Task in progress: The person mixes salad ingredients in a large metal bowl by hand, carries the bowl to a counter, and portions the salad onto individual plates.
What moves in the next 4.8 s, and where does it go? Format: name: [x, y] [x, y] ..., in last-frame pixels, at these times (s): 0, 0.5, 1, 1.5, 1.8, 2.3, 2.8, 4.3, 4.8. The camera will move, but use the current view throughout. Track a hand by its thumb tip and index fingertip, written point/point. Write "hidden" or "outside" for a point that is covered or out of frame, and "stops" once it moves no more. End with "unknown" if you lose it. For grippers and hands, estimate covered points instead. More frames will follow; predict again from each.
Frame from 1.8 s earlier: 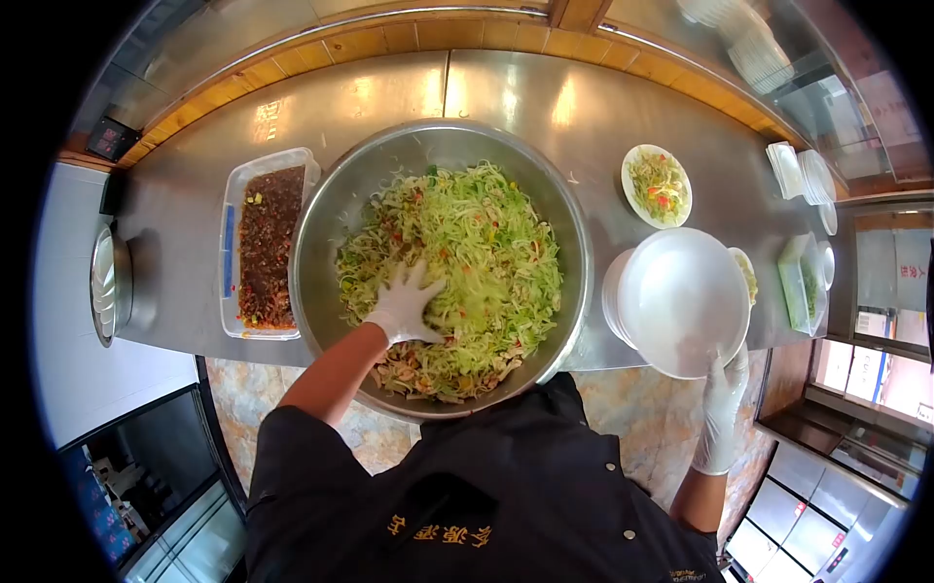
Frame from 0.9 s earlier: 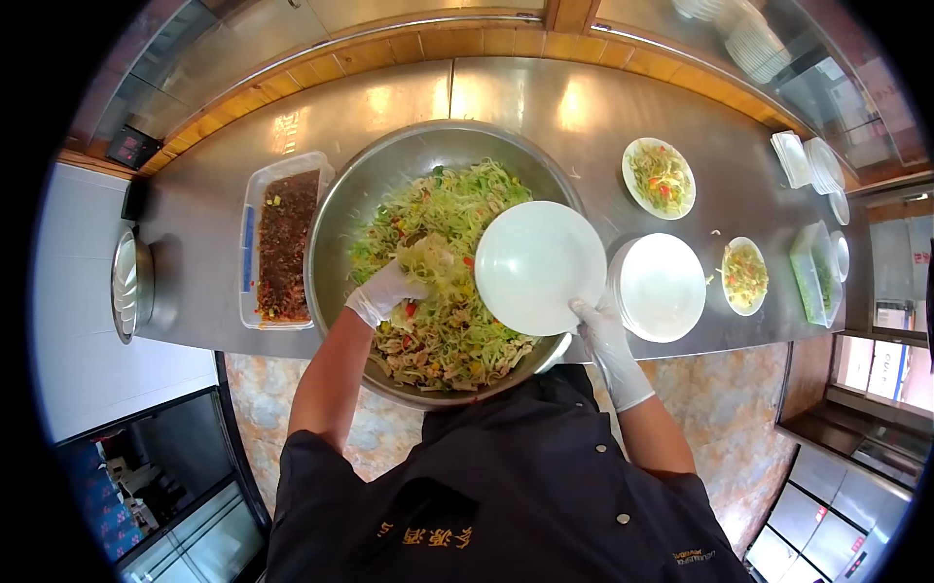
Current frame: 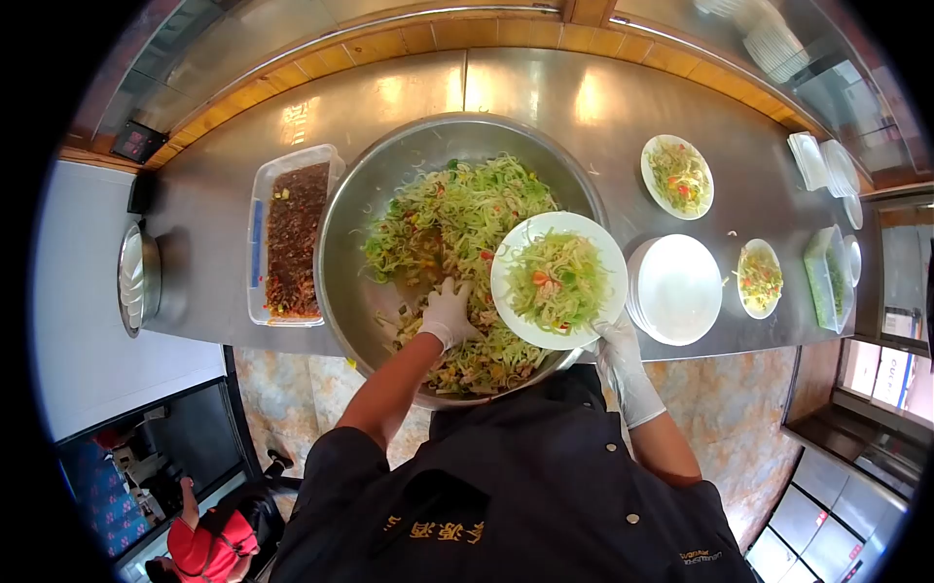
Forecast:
white round plate: [559, 280] [552, 274] [490, 269] [514, 258] [637, 220] [746, 186] [738, 186] stops
white round plate: [679, 289] [679, 289] [679, 289] [679, 289] [679, 289] [679, 289] [679, 289] [709, 265] [613, 283]
shredded vegetable salad: [452, 270] [451, 272] [473, 269] [487, 281] [483, 274] [488, 262] [488, 262] [466, 263] [465, 278]
left hand: [478, 335]/[465, 280] [452, 314]/[471, 276] [501, 289]/[507, 233] [461, 224]/[462, 202] [400, 267]/[407, 239] [411, 296]/[408, 298] [426, 301]/[418, 295] [447, 330]/[431, 274] [477, 352]/[485, 327]
right hand: [595, 318]/[599, 289] [587, 315]/[591, 284] [528, 300]/[526, 273] [555, 297]/[550, 266] [673, 275]/[667, 244] [749, 216]/[751, 208] [722, 219]/[725, 211] [732, 307]/[742, 288] [645, 318]/[659, 294]

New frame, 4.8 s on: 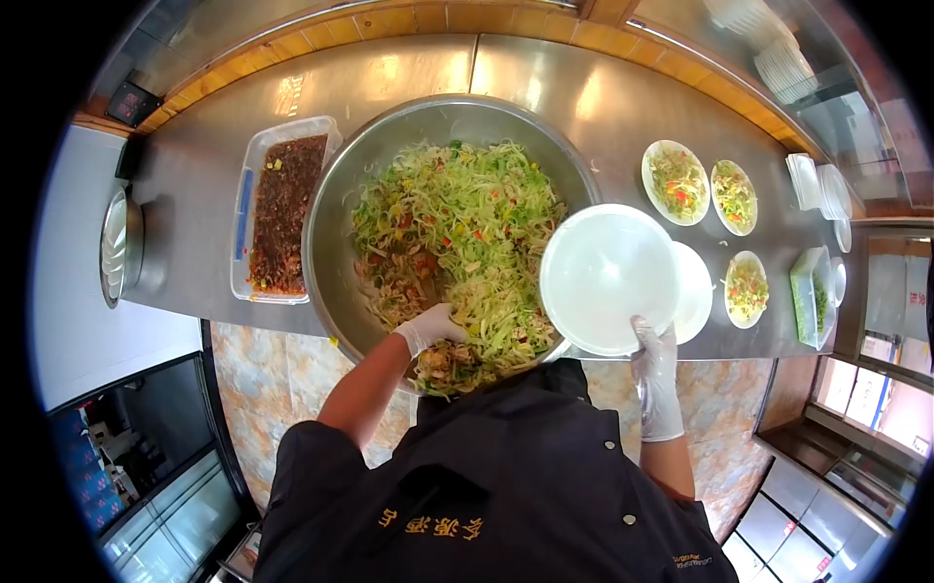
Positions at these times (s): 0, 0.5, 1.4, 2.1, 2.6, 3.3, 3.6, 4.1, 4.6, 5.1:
white round plate: [609, 280] [525, 267] [570, 275] [530, 255] [511, 254] [757, 229] [790, 243] [775, 248] [784, 247] [784, 247]
white round plate: [690, 291] [690, 291] [690, 291] [690, 291] [690, 291] [690, 291] [690, 291] [690, 291] [690, 291] [665, 295]
shredded vegetable salad: [457, 262] [446, 256] [451, 241] [450, 244] [467, 244] [496, 242] [496, 242] [496, 242] [496, 242] [483, 248]
left hand: [464, 339]/[473, 313] [504, 286]/[510, 241] [489, 334]/[484, 297] [439, 270]/[443, 235] [534, 284]/[548, 220] [421, 264]/[409, 245] [412, 279]/[402, 275] [465, 297]/[450, 289] [421, 291]/[397, 278] [469, 286]/[474, 240]
right hand: [638, 317]/[651, 295] [555, 300]/[558, 274] [595, 322]/[600, 294] [561, 299]/[563, 269] [544, 301]/[545, 269] [766, 282]/[765, 262] [792, 274]/[793, 262] [769, 279]/[767, 271] [705, 313]/[708, 314] [684, 315]/[691, 323]

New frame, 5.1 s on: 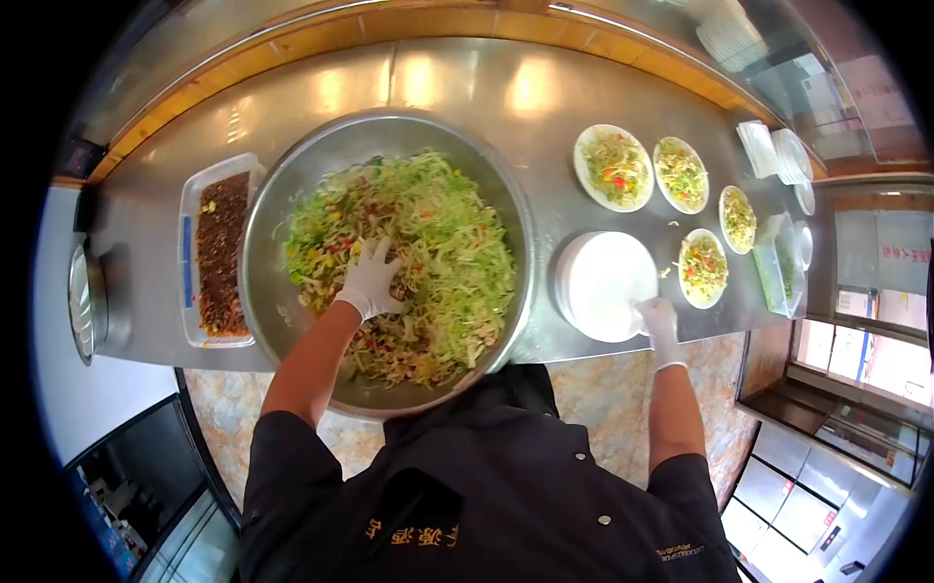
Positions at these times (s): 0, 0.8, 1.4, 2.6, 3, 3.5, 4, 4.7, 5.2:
white round plate: [610, 286] [574, 301] [451, 294] [481, 266] [436, 280] [476, 269] [465, 258] [465, 268] [619, 239]
shredded vegetable salad: [409, 265] [399, 277] [377, 280] [376, 276] [380, 265] [383, 253] [379, 257] [384, 256] [405, 254]
left hand: [400, 306]/[400, 257] [397, 355]/[401, 320] [432, 308]/[430, 251] [394, 327]/[400, 278] [428, 283]/[423, 236] [453, 316]/[449, 285] [361, 292]/[356, 273] [481, 289]/[472, 228] [370, 272]/[357, 273]
right hand: [633, 304]/[643, 311] [609, 338]/[623, 313] [487, 324]/[487, 298] [512, 309]/[513, 280] [472, 317]/[468, 289] [510, 313]/[515, 280] [500, 299]/[501, 264] [501, 314]/[500, 278] [635, 302]/[641, 267]

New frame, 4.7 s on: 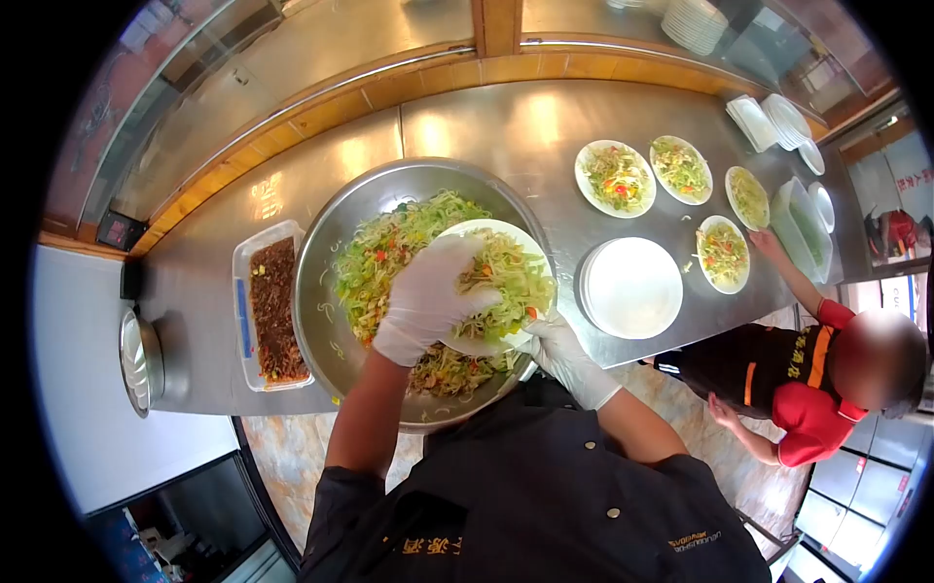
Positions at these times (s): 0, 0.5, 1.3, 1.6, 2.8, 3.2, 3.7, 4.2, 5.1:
white round plate: [487, 287] [614, 237] [698, 208] [714, 241] [729, 256] stops
white round plate: [633, 289] [633, 289] [633, 289] [633, 289] [633, 289] [633, 289] [646, 287] [664, 307] [537, 276]
shredded vegetable salad: [416, 284] [441, 290] [441, 290] [441, 290] [441, 290] [441, 290] [441, 290] [454, 291] [437, 300]
left hand: [492, 292]/[478, 245] [410, 306]/[399, 309] [411, 315]/[406, 310] [398, 298]/[398, 297] [405, 340]/[397, 330] [418, 338]/[408, 329] [386, 335]/[376, 327] [424, 228]/[400, 215] [418, 277]/[425, 245]
right hand: [524, 322]/[520, 291] [643, 289]/[645, 258] [709, 245]/[708, 236] [722, 279]/[721, 267] [722, 281]/[728, 276] [687, 297]/[683, 297] [673, 296]/[671, 292] [699, 343]/[702, 332] [570, 305]/[575, 286]

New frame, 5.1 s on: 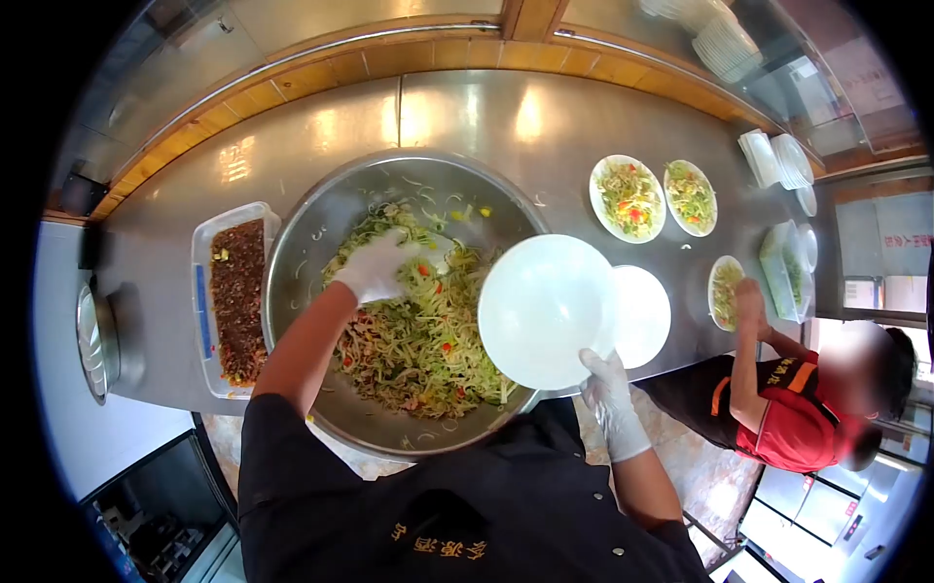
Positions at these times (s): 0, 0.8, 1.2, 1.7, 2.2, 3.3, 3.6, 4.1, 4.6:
white round plate: [550, 312] [523, 301] [518, 309] [493, 331] [510, 324] [470, 333] [479, 329] [494, 315] [478, 320]
shredded vegetable salad: [423, 313] [412, 329] [421, 338] [417, 344] [403, 308] [414, 339] [403, 318] [403, 319] [407, 333]
left hand: [406, 290]/[417, 251] [432, 375]/[435, 354] [433, 362]/[436, 317] [421, 321]/[411, 297] [471, 405]/[456, 357] [488, 347]/[488, 304] [408, 332]/[393, 310] [401, 377]/[397, 362] [499, 343]/[498, 304]
right hand: [584, 351]/[588, 325] [555, 341]/[557, 316] [548, 348]/[545, 324] [531, 364]/[526, 340] [545, 360]/[544, 333] [509, 367]/[501, 344] [520, 367]/[513, 343] [530, 357]/[526, 330] [514, 355]/[508, 330]

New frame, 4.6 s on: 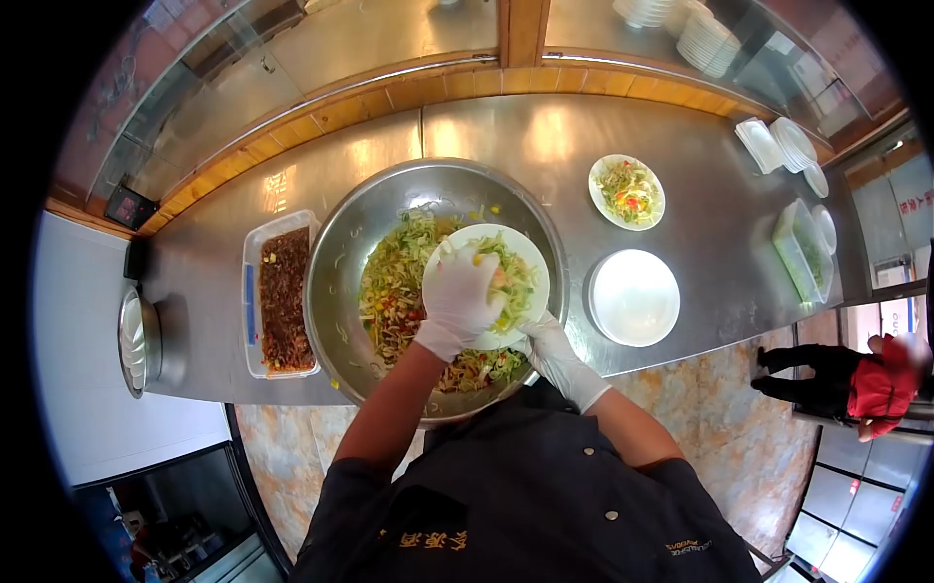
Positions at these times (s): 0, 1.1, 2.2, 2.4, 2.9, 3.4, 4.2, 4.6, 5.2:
white round plate: [486, 287] [693, 256] [722, 278] stops
white round plate: [636, 297] [636, 297] [636, 297] [632, 297] [662, 280] [571, 269] [476, 297] [513, 294] [526, 291]
shredded vegetable salad: [426, 299] [455, 299] [455, 299] [453, 300] [467, 297] [451, 309] [423, 294] [426, 300] [431, 302]
left hand: [499, 295]/[496, 261] [416, 327]/[413, 320] [401, 350]/[381, 333] [378, 325]/[355, 303] [470, 309]/[461, 267] [470, 363]/[465, 340] [470, 305]/[470, 258] [458, 351]/[422, 318] [452, 350]/[462, 331]
right hand: [519, 317]/[514, 298] [704, 300]/[702, 282] [659, 314]/[663, 324] [654, 315]/[661, 321] [693, 306]/[698, 303] [610, 297]/[620, 280] [510, 317]/[507, 299] [548, 326]/[551, 304] [560, 322]/[563, 300]

